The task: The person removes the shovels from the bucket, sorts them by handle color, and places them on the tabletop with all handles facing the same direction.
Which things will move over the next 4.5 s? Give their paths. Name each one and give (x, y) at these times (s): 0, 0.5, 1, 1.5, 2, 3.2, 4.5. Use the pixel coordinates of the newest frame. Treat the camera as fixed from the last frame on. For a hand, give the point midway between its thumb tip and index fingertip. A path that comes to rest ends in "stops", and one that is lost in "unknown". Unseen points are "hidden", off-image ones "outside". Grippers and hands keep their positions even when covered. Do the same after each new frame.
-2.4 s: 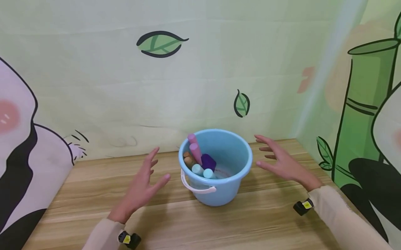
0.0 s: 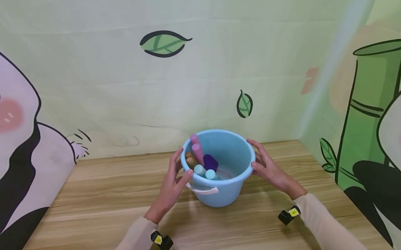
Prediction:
light blue plastic bucket: (218, 168) (218, 168) (218, 168) (217, 168) (209, 168) (183, 170) (155, 170)
left hand: (187, 157) (186, 156) (187, 156) (186, 156) (179, 157) (153, 161) (125, 162)
right hand: (243, 149) (242, 148) (242, 148) (241, 149) (234, 148) (209, 148) (183, 147)

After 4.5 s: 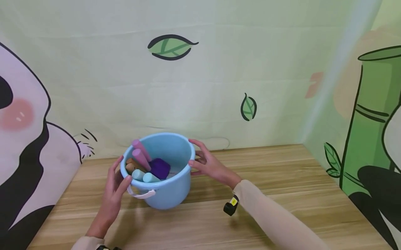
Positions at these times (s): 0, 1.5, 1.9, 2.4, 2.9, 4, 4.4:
light blue plastic bucket: (159, 171) (149, 172) stops
left hand: (131, 162) (120, 164) stops
right hand: (188, 148) (178, 149) (178, 149) (178, 149) (177, 148) (166, 135) (155, 130)

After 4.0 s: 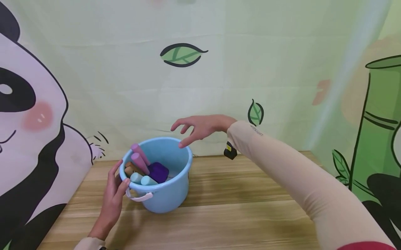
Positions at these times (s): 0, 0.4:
right hand: (175, 137) (165, 132)

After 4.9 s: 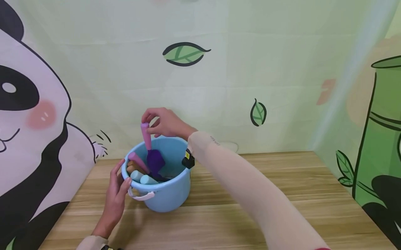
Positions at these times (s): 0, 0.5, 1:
purple toy shovel with pink handle: (150, 149) (153, 141) (160, 126)
right hand: (147, 127) (151, 118) (159, 101)

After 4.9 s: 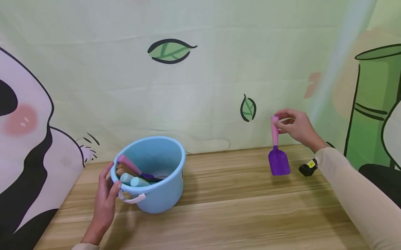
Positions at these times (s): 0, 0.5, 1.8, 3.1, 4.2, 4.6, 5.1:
purple toy shovel with pink handle: (276, 147) (278, 159) (284, 180) (287, 182) (290, 181) stops
right hand: (266, 120) (265, 131) (267, 152) (266, 157) stops

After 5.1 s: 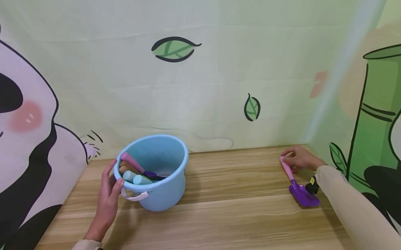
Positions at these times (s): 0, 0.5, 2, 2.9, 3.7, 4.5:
right hand: (273, 156) (273, 155) (269, 140) (261, 136) (254, 134) (246, 130)

